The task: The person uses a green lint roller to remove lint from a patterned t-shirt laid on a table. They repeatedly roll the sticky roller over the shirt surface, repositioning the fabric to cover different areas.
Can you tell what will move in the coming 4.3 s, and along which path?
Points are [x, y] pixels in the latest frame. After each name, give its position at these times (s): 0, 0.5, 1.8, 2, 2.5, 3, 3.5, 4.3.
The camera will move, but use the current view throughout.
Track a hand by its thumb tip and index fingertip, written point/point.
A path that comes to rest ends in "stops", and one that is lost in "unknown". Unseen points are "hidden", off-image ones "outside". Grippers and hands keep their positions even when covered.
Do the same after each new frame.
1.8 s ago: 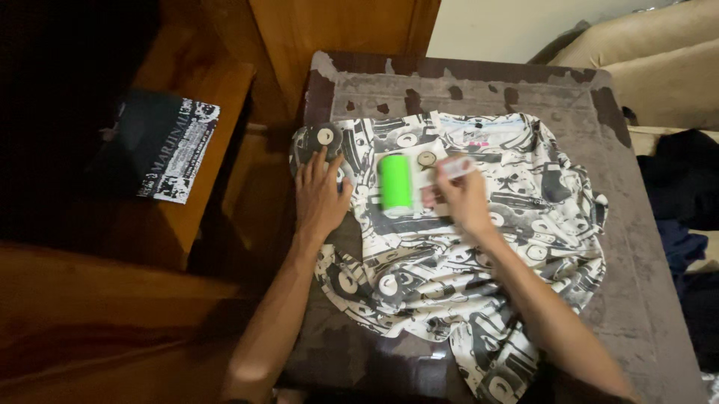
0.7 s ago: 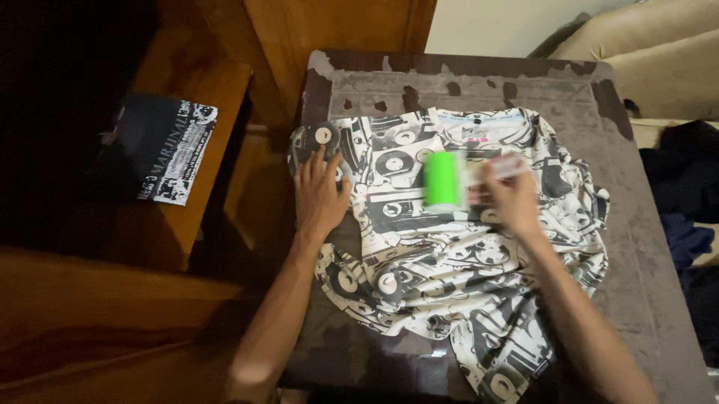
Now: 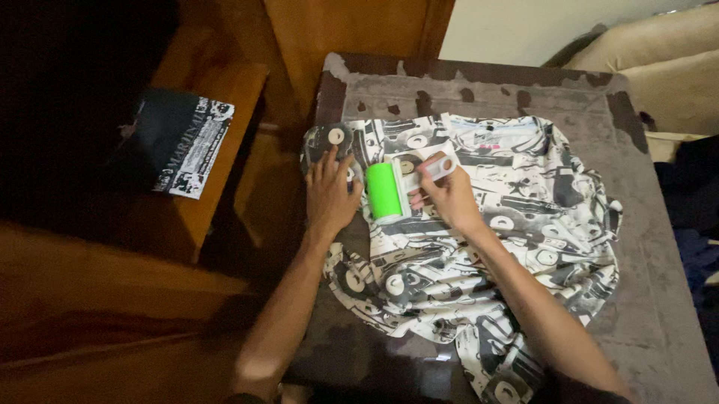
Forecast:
green lint roller with white handle: [390, 190] [535, 195] [422, 192] [401, 196] [526, 200] [410, 194] [492, 193] [546, 201]
right hand: [423, 171]/[421, 171] [586, 185]/[577, 187] [456, 175]/[454, 179] [432, 179]/[429, 181] [573, 191]/[568, 193] [444, 176]/[440, 180] [534, 185]/[533, 183] [597, 194]/[592, 193]

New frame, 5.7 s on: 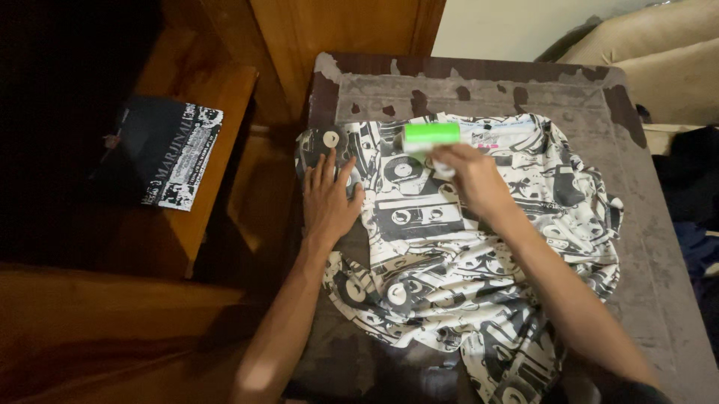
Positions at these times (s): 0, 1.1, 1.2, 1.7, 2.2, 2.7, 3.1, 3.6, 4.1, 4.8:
green lint roller with white handle: [433, 139] [426, 131] [429, 155] [433, 174] [432, 181] [422, 135] [436, 193] [424, 139] [437, 207] [427, 139]
right hand: [456, 169]/[428, 151] [453, 162]/[421, 149] [447, 197]/[429, 178] [458, 217]/[431, 195] [456, 225]/[430, 207] [444, 171]/[419, 151] [454, 231]/[432, 213] [443, 179]/[418, 156] [465, 250]/[435, 233] [443, 171]/[418, 157]

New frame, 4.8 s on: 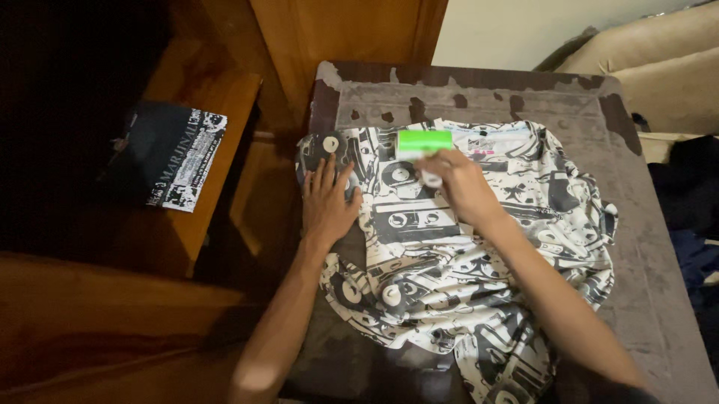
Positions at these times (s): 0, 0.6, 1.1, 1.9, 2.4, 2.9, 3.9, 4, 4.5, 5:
green lint roller with white handle: [425, 145] [454, 198] [409, 194] [400, 187] [522, 193] [398, 191] [392, 185] [387, 186] [536, 194] [386, 185]
right hand: [440, 176]/[415, 162] [493, 178]/[484, 180] [443, 177]/[438, 182] [431, 170]/[424, 170] [571, 185]/[562, 186] [430, 170]/[424, 177] [424, 165]/[420, 180] [416, 167]/[414, 175] [581, 182]/[578, 184] [414, 165]/[412, 176]

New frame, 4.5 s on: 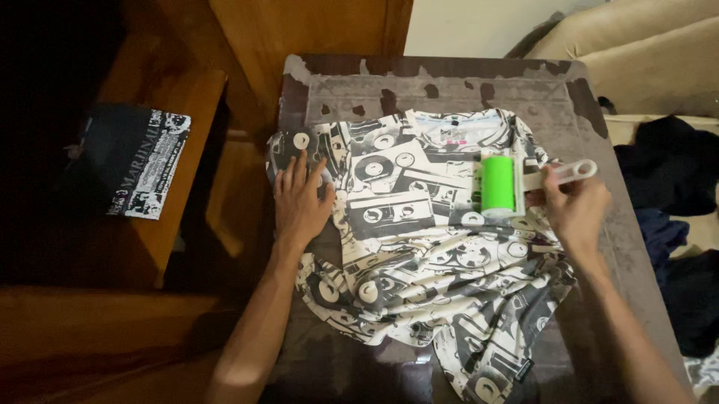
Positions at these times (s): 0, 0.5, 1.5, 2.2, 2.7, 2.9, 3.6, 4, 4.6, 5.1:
green lint roller with white handle: [504, 183] [358, 179] [367, 183] [501, 194] [483, 212] [473, 214] [417, 228] stops
black and white cassette-print t-shirt: [436, 240] [436, 240] [436, 240] [436, 240] [438, 252] [434, 251] [416, 255] [420, 247] [418, 241] [415, 237]
left hand: [331, 187]/[321, 158] [331, 186]/[323, 158] [330, 186]/[322, 158] [324, 172]/[303, 152] [285, 166]/[276, 166] [273, 164]/[266, 164] [269, 156]/[248, 147] [358, 119]/[344, 99] [363, 111]/[359, 103] [369, 144]/[357, 135]
right hand: [546, 169]/[543, 171] [383, 159]/[383, 170] [395, 163]/[390, 169] [499, 220]/[491, 202] [479, 260]/[455, 234] [460, 259]/[445, 238] [419, 279]/[395, 256] [513, 163]/[514, 147] [495, 131]/[501, 123] [516, 143]/[535, 138]

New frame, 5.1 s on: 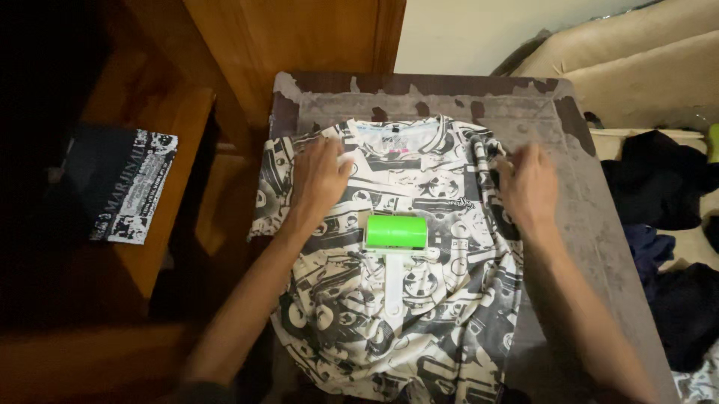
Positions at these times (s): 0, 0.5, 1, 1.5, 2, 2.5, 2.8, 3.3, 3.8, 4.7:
black and white cassette-print t-shirt: [399, 256] [403, 261] [402, 268] [397, 279] [402, 270] [397, 266] [397, 252] [391, 244] [394, 254] [393, 258]
left hand: [351, 162]/[339, 152] [360, 280]/[337, 267] [345, 293]/[338, 282] [331, 203]/[325, 200] [339, 153]/[330, 147] [335, 148]/[324, 151] [329, 138]/[320, 139] [313, 132]/[298, 120] [322, 244]/[290, 239] [325, 205]/[312, 197]
right hand: [500, 162]/[518, 157] [532, 223]/[544, 219] [454, 278]/[458, 267] [521, 181]/[529, 173] [545, 133]/[553, 128] [518, 141]/[521, 126] [451, 139]/[451, 130] [446, 127]/[450, 111] [499, 236]/[515, 242] [531, 185]/[544, 189]

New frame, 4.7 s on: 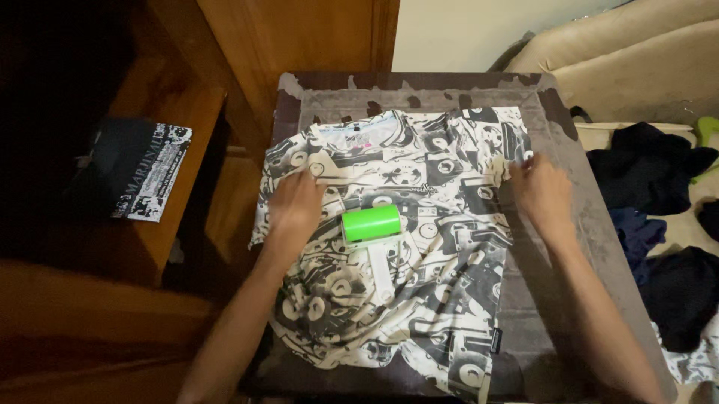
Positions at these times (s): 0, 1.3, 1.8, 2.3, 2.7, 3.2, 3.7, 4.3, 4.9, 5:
black and white cassette-print t-shirt: [389, 240] [394, 224] [395, 216] [397, 221] [396, 220] [395, 216] [394, 209] [383, 223] [386, 231] [385, 231]
left hand: [324, 187]/[312, 180] [407, 98]/[395, 97] [394, 100]/[382, 92] [414, 115]/[406, 115] [415, 100]/[396, 89] [409, 98]/[387, 79] [413, 118]/[399, 123] [353, 145]/[344, 137] [295, 226]/[277, 227] [294, 235]/[271, 233]
right hand: [515, 169]/[528, 173] [522, 106]/[541, 103] [543, 113]/[562, 112] [519, 165]/[532, 175] [519, 109]/[530, 114] [532, 103]/[553, 91] [482, 106]/[491, 91] [439, 191]/[441, 173] [486, 257]/[493, 256] [489, 274]/[499, 264]

